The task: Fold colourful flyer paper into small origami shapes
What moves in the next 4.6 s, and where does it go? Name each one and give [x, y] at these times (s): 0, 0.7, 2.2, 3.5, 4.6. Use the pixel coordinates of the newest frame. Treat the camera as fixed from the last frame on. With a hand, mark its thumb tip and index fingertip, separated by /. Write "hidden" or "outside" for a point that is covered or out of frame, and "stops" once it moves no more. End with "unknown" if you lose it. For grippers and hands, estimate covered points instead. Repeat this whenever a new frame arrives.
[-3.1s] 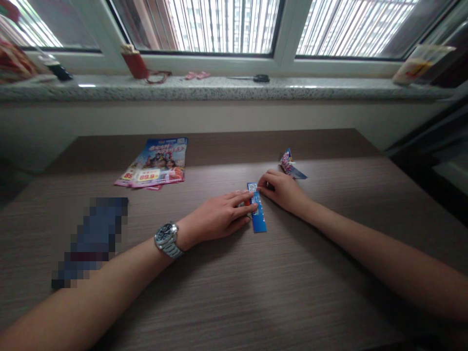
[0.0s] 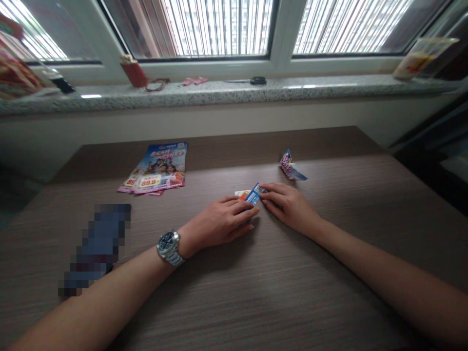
left hand: [252, 227]/[260, 213] [246, 214]/[251, 203] [242, 205]/[246, 203] [246, 208]/[242, 209] [243, 213]/[246, 214]
right hand: [266, 202]/[257, 198] [259, 212]/[252, 205] [259, 213]/[248, 203] [255, 217]/[252, 212] [255, 220]/[251, 214]

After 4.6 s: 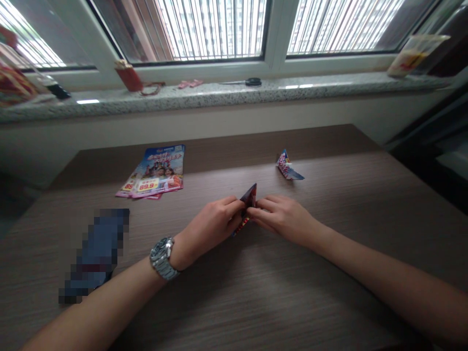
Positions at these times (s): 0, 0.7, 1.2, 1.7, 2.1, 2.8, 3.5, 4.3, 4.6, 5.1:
left hand: [241, 214]/[244, 216] [237, 215]/[240, 220] [236, 214]/[240, 219] [238, 212]/[243, 210] [236, 217]/[248, 211] [241, 213]/[246, 211] [243, 208]/[237, 200] [250, 215]/[247, 197] stops
right hand: [253, 221]/[249, 215] [258, 220]/[256, 218] [257, 219]/[257, 216] [264, 210]/[257, 208] [270, 210]/[261, 207] [269, 210]/[263, 210] [266, 208]/[268, 197] [263, 207]/[263, 198] stops

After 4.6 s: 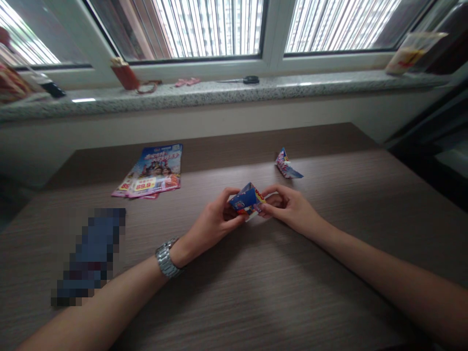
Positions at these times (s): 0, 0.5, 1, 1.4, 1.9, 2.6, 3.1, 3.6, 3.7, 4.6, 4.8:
blue flyer paper being folded: [248, 199] [246, 200] [248, 196] [248, 196] [248, 207] stops
left hand: [249, 218]/[244, 198] [247, 216]/[244, 197] [246, 217]/[244, 194] [247, 217]/[244, 193] [244, 209]/[245, 198] [242, 210]/[243, 199] [244, 211]/[242, 200] [241, 207]/[242, 201] stops
right hand: [259, 207]/[259, 199] [260, 207]/[259, 199] [261, 204]/[261, 196] [261, 203]/[260, 196] [258, 208]/[254, 202] [255, 213]/[248, 197] [254, 212]/[246, 197] [254, 211]/[245, 199] [255, 212]/[244, 199] [255, 214]/[244, 204] [254, 214]/[244, 204]

